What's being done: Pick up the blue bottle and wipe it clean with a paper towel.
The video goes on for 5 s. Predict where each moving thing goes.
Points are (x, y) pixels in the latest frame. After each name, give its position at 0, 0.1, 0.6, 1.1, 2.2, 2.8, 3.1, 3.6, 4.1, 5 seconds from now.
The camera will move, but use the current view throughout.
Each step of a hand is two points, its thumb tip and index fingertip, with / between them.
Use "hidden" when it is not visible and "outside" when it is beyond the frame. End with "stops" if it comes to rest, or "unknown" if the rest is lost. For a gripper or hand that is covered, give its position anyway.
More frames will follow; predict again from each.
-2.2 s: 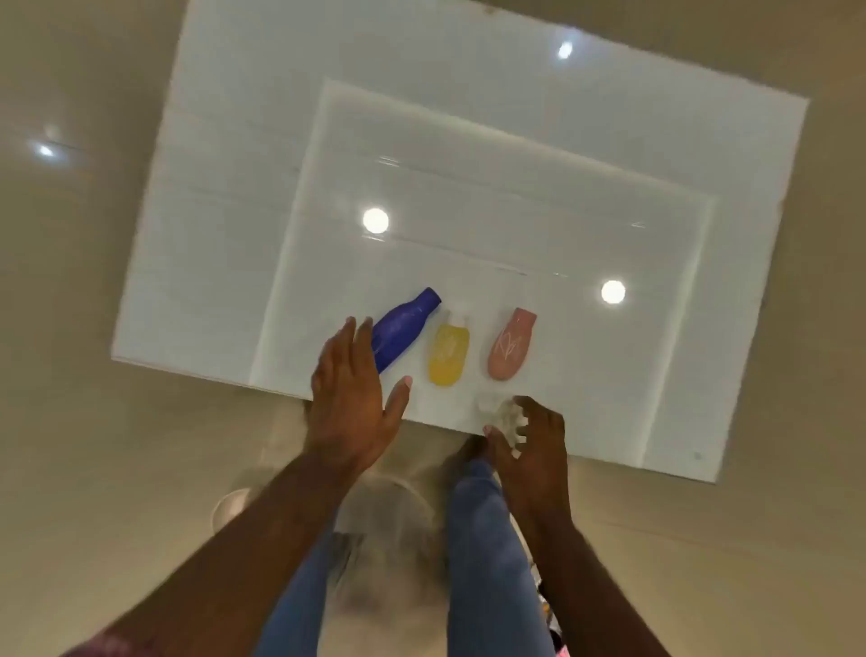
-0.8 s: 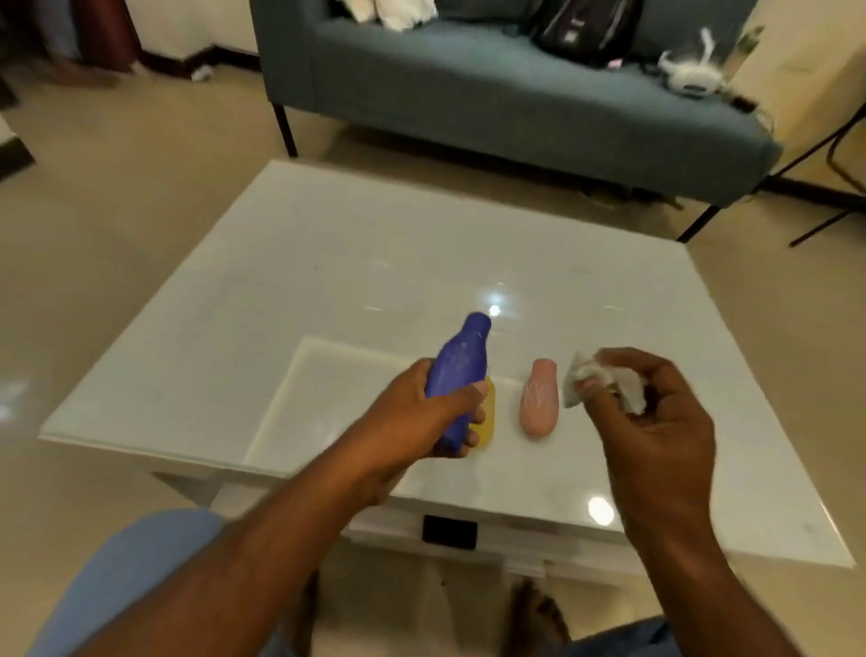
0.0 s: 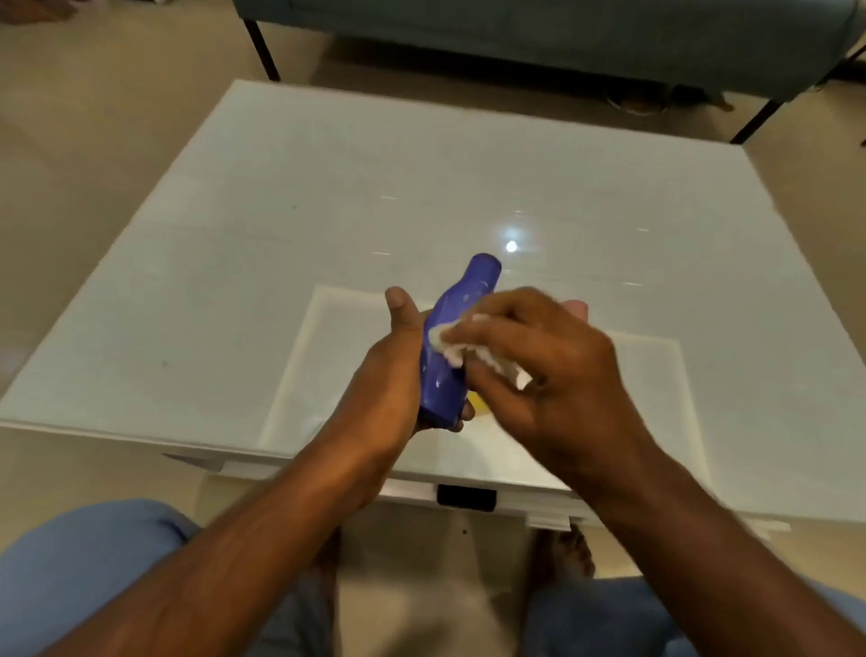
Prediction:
blue plastic bottle: (451, 339) (462, 340) (470, 336) (471, 366) (463, 329) (470, 341) (468, 341) (489, 378) (479, 353) (492, 326)
crumpled white paper towel: (470, 348) (499, 317) (466, 378) (514, 307) (482, 375) (545, 338) (549, 324) (564, 293) (584, 282) (472, 409)
left hand: (406, 289)/(477, 332) (416, 288)/(489, 341) (423, 302)/(511, 333) (426, 310)/(502, 342) (431, 319)/(473, 341) (438, 320)/(480, 347) (437, 328)/(474, 347) (468, 361)/(524, 390) (437, 338)/(495, 373) (440, 357)/(481, 390)
right hand: (471, 358)/(456, 332) (501, 329)/(491, 304) (478, 389)/(456, 365) (502, 335)/(495, 297) (484, 369)/(473, 361) (528, 330)/(516, 321) (529, 317)/(518, 300) (557, 295)/(534, 275) (558, 282)/(575, 247) (477, 370)/(454, 350)

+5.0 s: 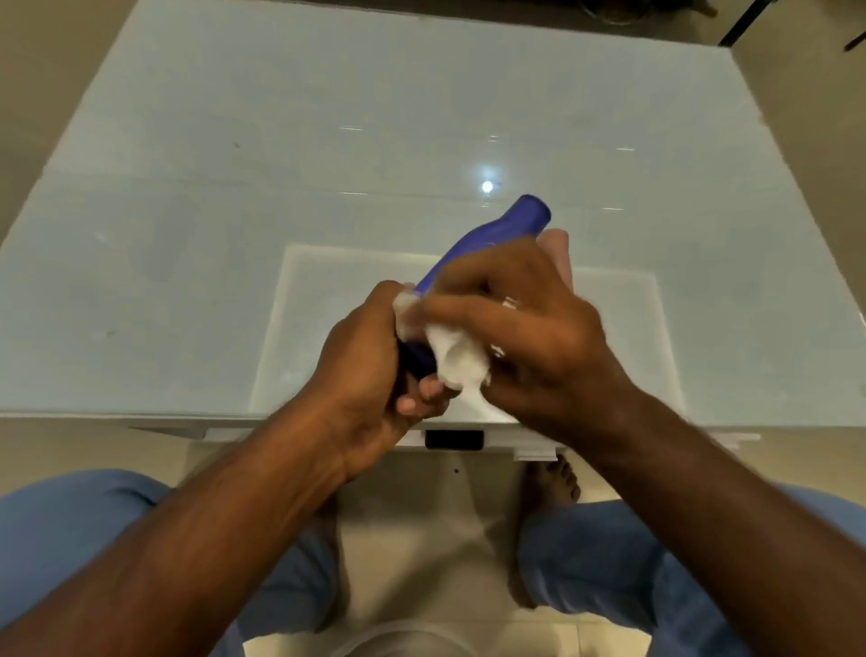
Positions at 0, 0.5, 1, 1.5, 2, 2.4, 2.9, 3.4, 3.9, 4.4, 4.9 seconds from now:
blue plastic bottle: (467, 257) (454, 279) (491, 244) (468, 273) (482, 246) (474, 239) (458, 268) (485, 265) (490, 232) (485, 229) (439, 264)
crumpled white paper towel: (451, 350) (540, 224) (468, 331) (560, 219) (479, 308) (470, 315) (541, 232) (595, 212) (456, 297) (443, 334) (495, 264)
left hand: (412, 297)/(458, 328) (399, 269)/(457, 316) (406, 267)/(450, 337) (421, 273)/(448, 275) (428, 279)/(457, 287) (418, 271)/(446, 303) (397, 264)/(444, 280) (484, 277)/(459, 248) (445, 308)/(422, 285) (435, 294)/(417, 286) (442, 282)/(423, 244)
right hand: (453, 308)/(426, 287) (527, 227)/(519, 213) (459, 305)/(451, 288) (541, 223)/(554, 203) (482, 289)/(480, 269) (466, 296)/(450, 273) (531, 223)/(520, 206) (556, 201)/(546, 203) (472, 271)/(451, 226) (453, 286)/(420, 237) (524, 251)/(493, 190)

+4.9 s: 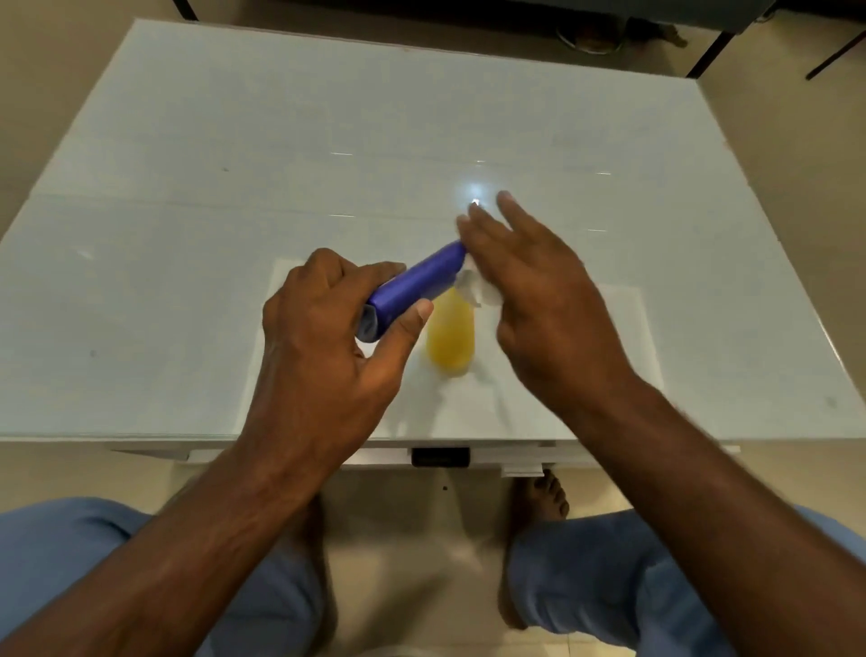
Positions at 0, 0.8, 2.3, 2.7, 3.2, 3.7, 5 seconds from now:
blue plastic bottle: (418, 287) (427, 304) (417, 262) (449, 260) (470, 270) (444, 278) (398, 264)
crumpled white paper towel: (474, 286) (473, 289) (423, 287) (524, 244) (522, 224) hidden (427, 304)
left hand: (421, 305)/(403, 268) (430, 313)/(409, 280) (370, 267)/(390, 260) (373, 275)/(408, 269) (437, 318)/(419, 259) (428, 308)/(411, 256) (420, 289)/(386, 237)
right hand: (501, 273)/(470, 216) (501, 293)/(459, 231) (480, 293)/(430, 250) (530, 213)/(504, 208) (548, 209)/(519, 217) (520, 263)/(504, 212) (448, 305)/(441, 258)

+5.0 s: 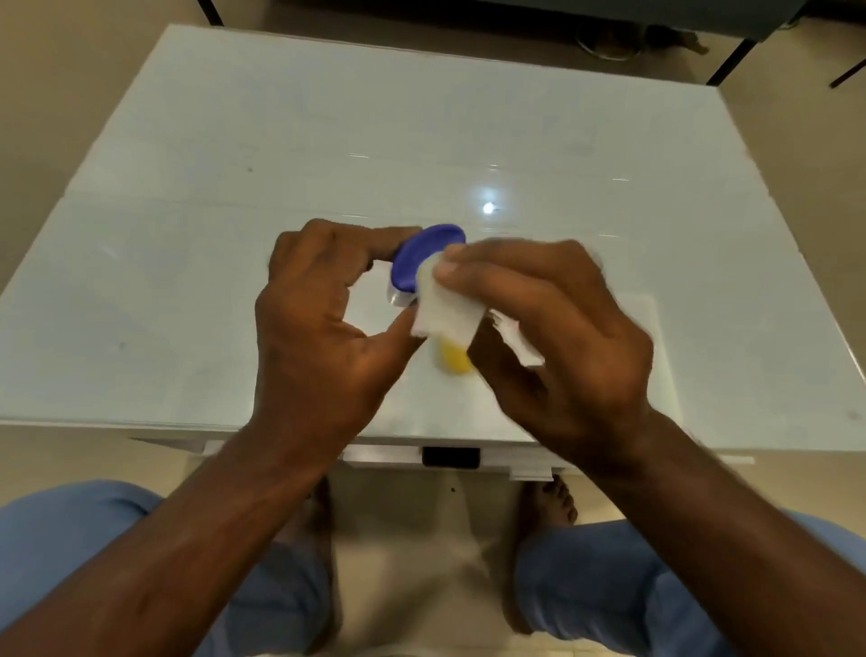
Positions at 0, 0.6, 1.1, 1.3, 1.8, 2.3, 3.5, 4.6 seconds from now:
blue plastic bottle: (421, 264) (420, 304) (415, 315) (421, 308) (425, 312) (417, 238) (429, 279) (418, 314)
crumpled white paper towel: (448, 303) (474, 274) (464, 298) (475, 282) (490, 293) (517, 260) (472, 273) (466, 275)
left hand: (442, 290)/(410, 238) (451, 315)/(412, 279) (455, 322)/(413, 294) (449, 320)/(410, 288) (455, 324)/(415, 292) (390, 238)/(366, 194) (454, 312)/(433, 274) (429, 329)/(410, 284)
right hand: (468, 305)/(464, 259) (500, 272)/(505, 266) (479, 305)/(485, 289) (478, 297)/(494, 278) (494, 301)/(497, 292) (521, 261)/(504, 251) (486, 293)/(494, 281) (479, 284)/(493, 259)

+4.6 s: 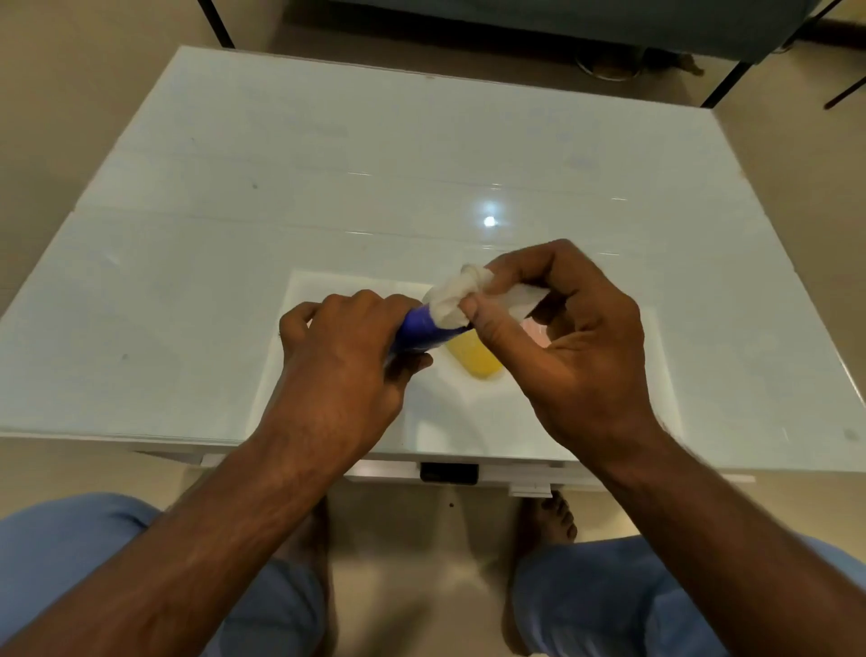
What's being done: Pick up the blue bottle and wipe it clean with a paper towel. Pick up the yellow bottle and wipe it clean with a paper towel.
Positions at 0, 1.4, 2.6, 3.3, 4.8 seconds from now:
blue plastic bottle: (417, 331) (435, 319) (423, 323) (429, 308) (368, 317)
crumpled white paper towel: (463, 294) (507, 300) (495, 316) (484, 309) (518, 306)
left hand: (427, 345)/(409, 301) (440, 355)/(432, 295) (425, 357)/(419, 298) (450, 312)/(447, 264) (380, 396)/(396, 300)
right hand: (476, 303)/(490, 279) (491, 297)/(485, 278) (478, 299)/(496, 316) (474, 307)/(474, 278) (536, 307)/(506, 296)

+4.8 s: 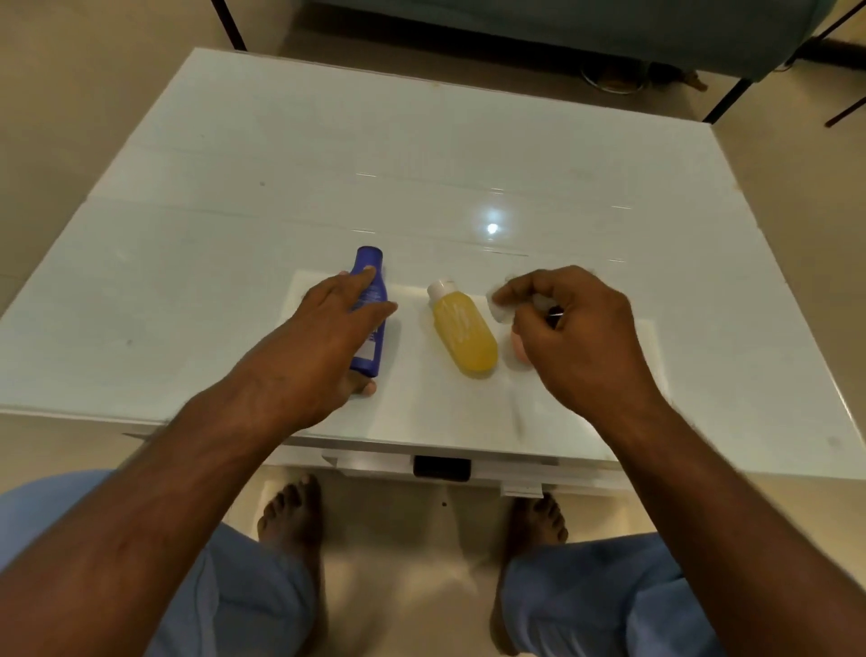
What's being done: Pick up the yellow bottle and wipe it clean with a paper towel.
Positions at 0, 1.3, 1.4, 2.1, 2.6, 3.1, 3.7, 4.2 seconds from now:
blue plastic bottle: (367, 312) (376, 283) stops
yellow bottle with white cap: (463, 329) (451, 305) (451, 320) (460, 355) (447, 346) (440, 346) (458, 343) (453, 328)
crumpled white paper towel: (511, 305) hidden hidden (488, 302) (491, 338) (476, 369) (514, 289) (476, 293)
left hand: (375, 388)/(394, 296) (477, 369)/(427, 247) (477, 388)/(430, 253) (479, 421)/(454, 281) (471, 409)/(433, 271) (469, 419)/(432, 255) (478, 421)/(437, 248) (477, 396)/(422, 237)
right hand: (528, 307)/(500, 295) (471, 303)/(456, 335) (463, 310)/(452, 340) (486, 306)/(480, 290) (468, 341)/(463, 330) (459, 365)/(451, 349) (513, 283)/(503, 275) (515, 283)/(486, 259)

